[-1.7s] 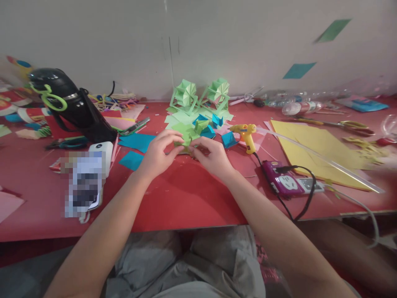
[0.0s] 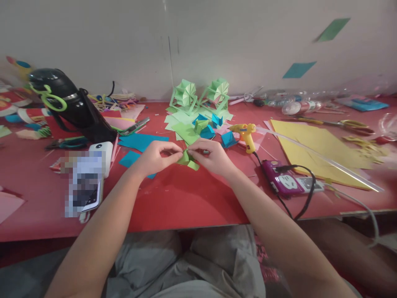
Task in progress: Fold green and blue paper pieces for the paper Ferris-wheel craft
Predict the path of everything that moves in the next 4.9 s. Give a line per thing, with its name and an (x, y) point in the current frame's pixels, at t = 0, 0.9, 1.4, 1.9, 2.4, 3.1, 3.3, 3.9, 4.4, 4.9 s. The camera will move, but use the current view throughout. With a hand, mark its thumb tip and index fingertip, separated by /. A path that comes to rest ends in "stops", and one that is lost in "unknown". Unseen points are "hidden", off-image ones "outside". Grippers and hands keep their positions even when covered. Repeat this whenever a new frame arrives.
small folded green paper piece: (187, 160) (188, 164) (188, 155) (188, 153) (188, 151) (191, 153) (185, 152) (184, 158) (232, 116) (232, 116)
left hand: (183, 155)/(184, 157) (185, 157)/(184, 158) (185, 151)/(184, 152) (184, 151)/(182, 149) (180, 147)/(180, 145) (186, 152)/(184, 151) (181, 148)/(176, 151) (186, 149)/(182, 153) (164, 149)/(164, 145) (166, 140)/(168, 141)
right hand: (189, 151)/(186, 154) (187, 154)/(188, 159) (189, 147)/(190, 154) (189, 147)/(189, 151) (190, 145)/(191, 150) (191, 145)/(193, 150) (188, 147)/(189, 148) (187, 154)/(192, 160) (194, 146)/(191, 145) (192, 140)/(189, 140)

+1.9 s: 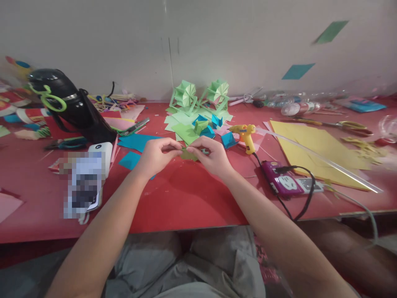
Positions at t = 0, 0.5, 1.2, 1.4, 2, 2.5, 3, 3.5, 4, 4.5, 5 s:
small folded green paper piece: (188, 154) (188, 152) (191, 154) (185, 153) (184, 159) (232, 118) stops
left hand: (184, 152)/(182, 150) (180, 148)/(180, 146) (186, 152)/(184, 152) (181, 149)/(176, 152) (186, 149)/(181, 154) (164, 149)/(163, 145) (166, 141)/(168, 142) (289, 195)/(276, 176) (276, 165)/(244, 157) (110, 217)/(126, 207) (82, 186)/(80, 170)
right hand: (189, 148)/(189, 152) (190, 146)/(191, 151) (191, 146)/(193, 151) (188, 148)/(189, 149) (187, 155)/(192, 161) (194, 147)/(191, 145) (192, 141)/(189, 141) (259, 77)/(264, 52) (271, 59)/(245, 55) (193, 145)/(196, 157) (228, 185)/(225, 193)

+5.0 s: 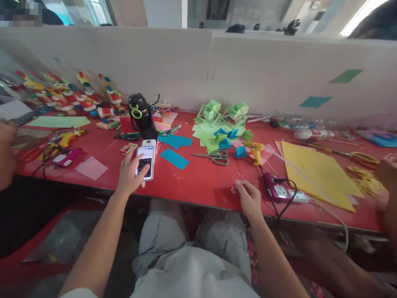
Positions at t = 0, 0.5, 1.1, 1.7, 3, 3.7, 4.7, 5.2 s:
grey-handled scissors: (213, 157) (213, 157) (213, 157) (213, 157) (191, 154) (195, 123) (192, 126) (192, 126)
blue paper strip: (176, 142) (176, 142) (176, 142) (176, 142) (176, 142) (176, 142) (175, 139) (216, 160)
left hand: (148, 165)/(145, 155) (147, 168)/(145, 159) (142, 161)/(145, 151) (188, 186)/(194, 181) (195, 183)/(195, 169) (195, 183)/(199, 173) (191, 175)/(192, 165) (194, 171)/(190, 160)
right hand: (236, 181)/(233, 187) (231, 183)/(229, 189) (231, 183)/(229, 189) (228, 181)/(231, 194) (196, 161)/(196, 158) (198, 127)/(199, 127) (187, 133)/(189, 131) (218, 164)/(221, 167)

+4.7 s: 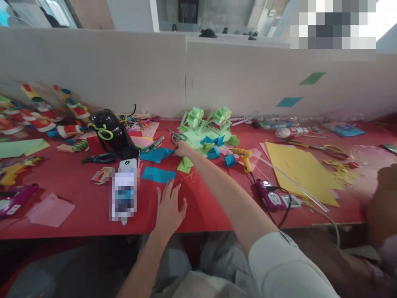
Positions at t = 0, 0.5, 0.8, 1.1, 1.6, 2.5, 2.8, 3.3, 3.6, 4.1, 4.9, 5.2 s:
blue paper strip: (158, 155) (207, 180) (201, 203) (201, 200) (202, 198) (202, 201) (203, 202) (203, 202) (204, 203) (204, 203) stops
left hand: (181, 198)/(181, 185) (184, 195)/(177, 181) (196, 197)/(189, 181) (193, 197)/(189, 192) (188, 195)/(192, 188) (191, 195)/(191, 191) (192, 196)/(191, 192) (191, 195)/(191, 192) (196, 195)/(193, 192) (198, 198)/(195, 191) (198, 198)/(196, 195) (200, 197)/(198, 195)
right hand: (171, 147)/(173, 144) (209, 183)/(213, 183) (215, 209)/(217, 206) (214, 199)/(216, 199) (218, 193)/(211, 184) (217, 194)/(211, 191) (217, 193)/(213, 190) (216, 194)/(212, 189) (216, 196)/(212, 192) (214, 197)/(210, 192) stops

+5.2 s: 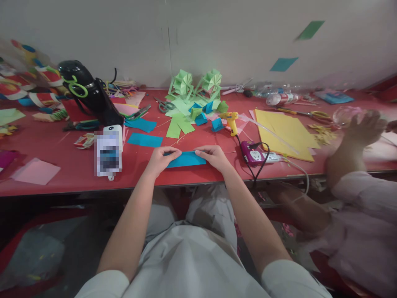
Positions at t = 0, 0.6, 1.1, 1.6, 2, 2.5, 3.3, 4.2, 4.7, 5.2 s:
blue paper strip: (186, 159) (186, 159) (185, 141) stops
left hand: (183, 152)/(181, 152) (182, 152)/(181, 151) (186, 133)/(184, 134) (188, 134)/(188, 132) (188, 135)/(187, 133) (185, 129)/(183, 131) (181, 131)/(179, 131) stops
right hand: (195, 152)/(193, 151) (193, 151)/(192, 150) (193, 133)/(193, 134) (191, 133)/(191, 133) (191, 133)/(191, 133) (193, 132)/(193, 132) (193, 131)/(192, 133) stops

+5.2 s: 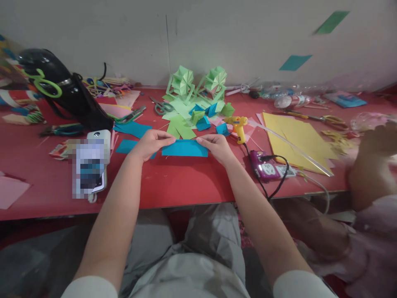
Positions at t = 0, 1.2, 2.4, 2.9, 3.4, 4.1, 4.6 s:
blue paper strip: (185, 148) (184, 150) (185, 156) stops
left hand: (177, 139)/(177, 140) (182, 142)/(180, 140) (188, 149)/(187, 147) (188, 150)/(187, 148) (188, 152)/(187, 149) (187, 150)/(186, 151) (183, 151)/(183, 149)
right hand: (197, 139)/(194, 140) (195, 141)/(192, 141) (189, 148)/(188, 147) stops

